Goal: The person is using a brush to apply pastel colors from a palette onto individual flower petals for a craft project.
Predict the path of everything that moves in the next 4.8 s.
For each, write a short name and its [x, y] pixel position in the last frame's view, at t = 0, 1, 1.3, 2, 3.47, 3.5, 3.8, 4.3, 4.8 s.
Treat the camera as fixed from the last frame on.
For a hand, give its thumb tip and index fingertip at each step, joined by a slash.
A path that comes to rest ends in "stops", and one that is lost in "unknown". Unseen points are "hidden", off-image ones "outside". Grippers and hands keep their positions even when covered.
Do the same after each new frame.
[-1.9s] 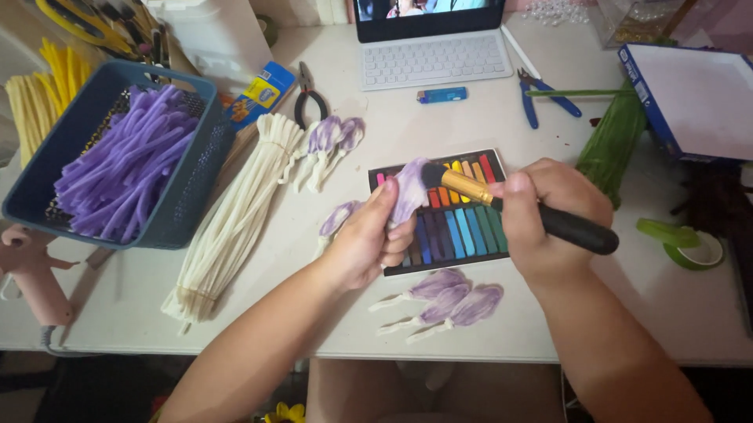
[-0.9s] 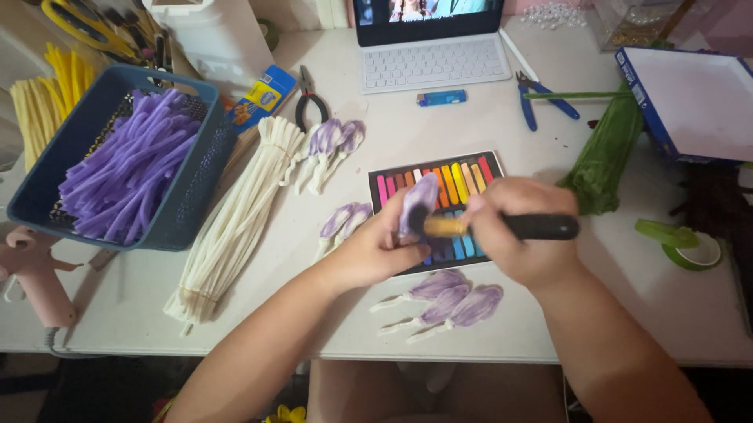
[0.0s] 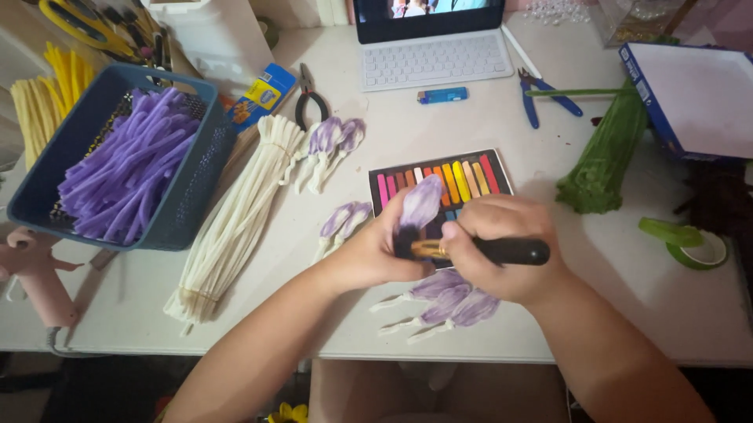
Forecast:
black makeup brush with gold ferrule: [471, 249] [509, 216] [515, 210] [481, 237] [479, 249] [496, 233] [513, 214] [554, 152] [630, 254]
purple and white pipe-cleaner petal: [420, 204] [421, 217] [423, 219] [432, 214] [426, 208] [423, 209] [417, 207] [413, 199] [370, 236]
left hand: [429, 278]/[431, 194] [432, 278]/[437, 193] [439, 274]/[447, 190] [442, 279]/[447, 202] [443, 284]/[445, 191] [443, 285]/[445, 189] [437, 284]/[435, 185] [422, 254]/[429, 186] [367, 280]/[355, 277]
right hand: [452, 219]/[476, 255] [493, 186]/[489, 207] [501, 173]/[501, 207] [447, 213]/[449, 232] [466, 223]/[458, 237] [479, 214]/[464, 228] [499, 184]/[495, 205] [567, 119]/[543, 137] [657, 235]/[635, 241]

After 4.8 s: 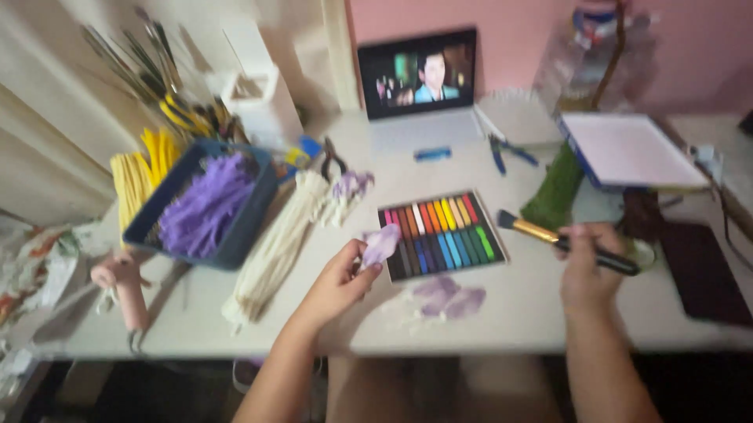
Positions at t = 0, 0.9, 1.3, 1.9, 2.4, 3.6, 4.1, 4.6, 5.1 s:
black makeup brush with gold ferrule: [566, 242] [597, 267] [591, 257] [587, 250] [590, 255] outside outside outside outside
purple and white pipe-cleaner petal: [379, 246] [456, 292] [449, 292] stops
purple and white pipe-cleaner petal: [350, 238] [350, 238] [342, 242] [330, 228] [306, 225] [429, 362] [432, 370] [435, 378] [437, 378]
left hand: [377, 268]/[368, 266] [473, 316]/[464, 284] [339, 251]/[329, 245] [319, 250]/[315, 235] [305, 254]/[299, 242] outside outside outside outside
right hand: [580, 226]/[569, 233] [614, 249]/[598, 256] [581, 255]/[581, 239] [574, 244]/[577, 237] [586, 253]/[594, 251] outside outside outside outside

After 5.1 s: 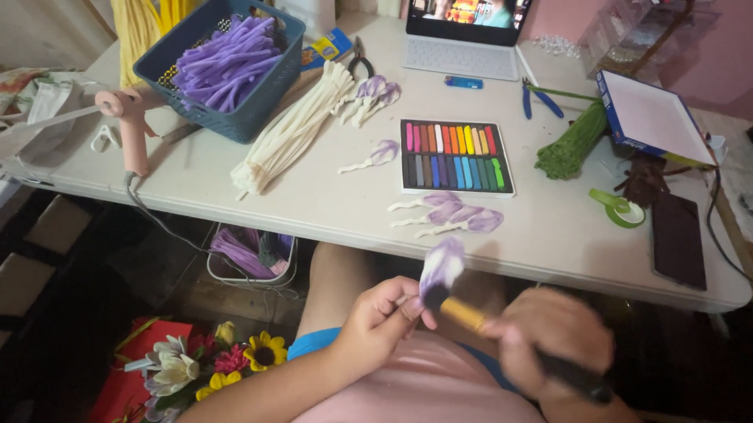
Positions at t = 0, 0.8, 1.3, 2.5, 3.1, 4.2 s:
black makeup brush with gold ferrule: [515, 343] [533, 328] [525, 342] [531, 322] [495, 354] [527, 317]
purple and white pipe-cleaner petal: [441, 268] [447, 277] [453, 283] [453, 281] [457, 286] [456, 290]
left hand: [420, 300]/[427, 312] [424, 307]/[431, 323] [423, 310]/[431, 329] [431, 312]/[434, 306] [425, 318]/[429, 313] [433, 319]/[434, 315]
right hand: [508, 329]/[486, 334] [523, 314]/[513, 317] [511, 315]/[492, 329] [528, 290]/[508, 311] [473, 327]/[495, 352] [522, 283]/[510, 308]

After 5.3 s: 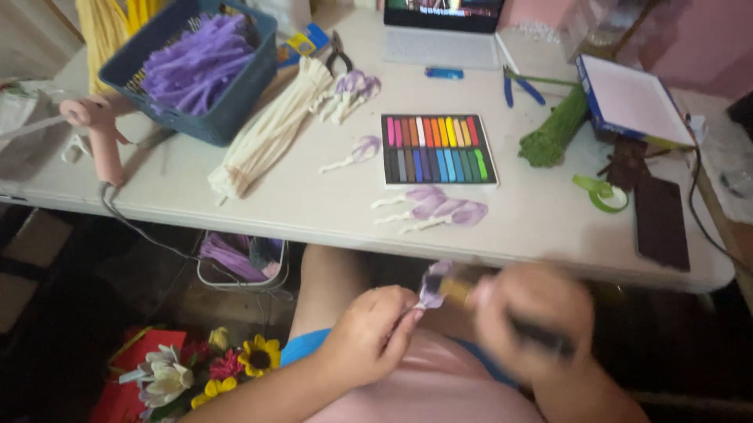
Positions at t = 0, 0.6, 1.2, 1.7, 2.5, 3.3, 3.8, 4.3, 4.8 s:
black makeup brush with gold ferrule: [497, 314] [485, 343] [489, 331] [494, 326] [491, 307] [495, 294] [492, 296] [482, 264] [504, 184]
purple and white pipe-cleaner petal: [435, 283] [441, 283] [442, 277] [434, 260] [430, 249] [423, 244] [427, 244] [415, 229] [411, 229]
left hand: [416, 314]/[415, 312] [415, 316]/[412, 317] [413, 312]/[410, 313] [403, 299]/[404, 294] [401, 289]/[402, 283] [398, 286]/[399, 283] [398, 285]/[398, 283] [393, 271]/[391, 276] [385, 264]/[386, 267]
right hand: [484, 283]/[504, 328] [459, 319]/[486, 348] [473, 305]/[473, 319] [482, 294]/[479, 316] [484, 274]/[484, 303] [495, 264]/[489, 290] [479, 264]/[476, 297] [468, 238]/[458, 260] [514, 158]/[496, 168]

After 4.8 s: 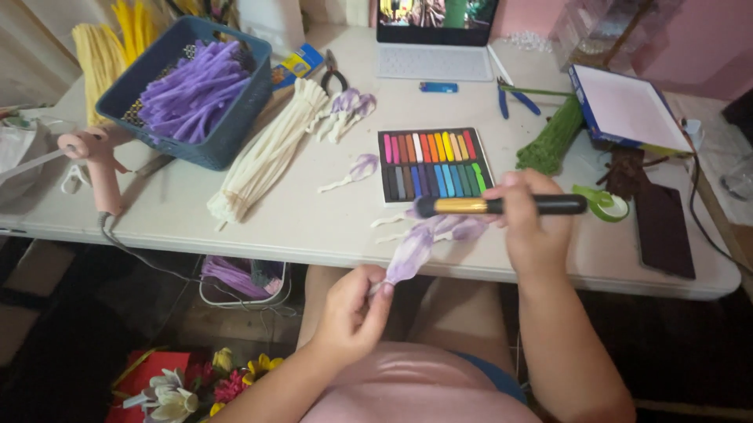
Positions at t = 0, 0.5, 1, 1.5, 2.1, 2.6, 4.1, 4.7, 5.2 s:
black makeup brush with gold ferrule: [500, 206] [491, 214] [492, 224] [487, 217] [480, 229] [474, 234] [471, 245] [493, 235] [466, 276]
purple and white pipe-cleaner petal: [409, 253] [391, 196] [411, 222] [406, 220] [402, 222] [404, 224] [403, 227] [403, 229] [398, 221]
left hand: [384, 289]/[386, 292] [389, 225]/[393, 210] [399, 243]/[407, 215] [393, 245]/[403, 216] [391, 245]/[405, 215] [392, 247]/[403, 219] [390, 250]/[402, 225] [391, 254]/[402, 238] [390, 250]/[392, 241]
right hand: [510, 179]/[492, 189] [500, 187]/[485, 205] [497, 200]/[479, 208] [493, 193]/[477, 206] [479, 209]/[463, 228] [475, 217]/[457, 224] [473, 230]/[465, 237] [499, 216]/[478, 223] [476, 263]/[457, 268]

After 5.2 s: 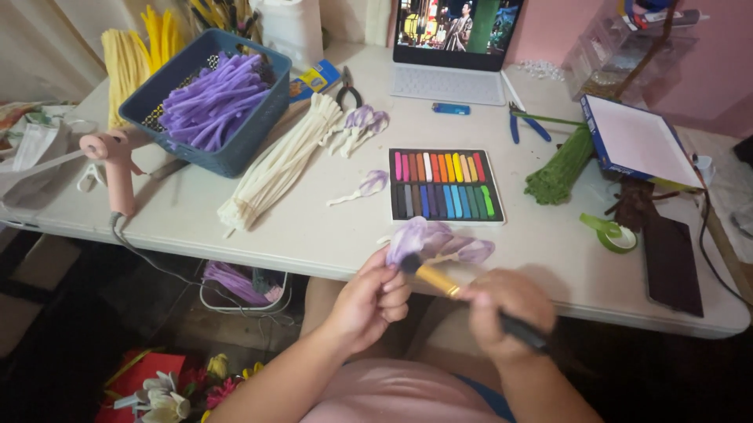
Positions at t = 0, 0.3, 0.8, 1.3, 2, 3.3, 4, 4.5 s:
black makeup brush with gold ferrule: [473, 302] [487, 298] [482, 307] [511, 304] [525, 281] [492, 264] [494, 264] [487, 244]
purple and white pipe-cleaner petal: [407, 241] [413, 244] [417, 247] [422, 258] [424, 259] [421, 254] [427, 253] [430, 251]
left hand: [397, 269]/[400, 261] [401, 272]/[406, 261] [404, 275]/[409, 265] [410, 282]/[424, 268] [411, 284]/[431, 254] [404, 287]/[424, 254] [411, 280]/[430, 289] [408, 279]/[424, 291]
right hand: [484, 290]/[464, 293] [505, 285]/[485, 297] [486, 293]/[470, 300] [505, 277]/[488, 293] [531, 254]/[509, 264] [489, 241]/[490, 264] [486, 245]/[484, 270] [470, 231]/[466, 249]

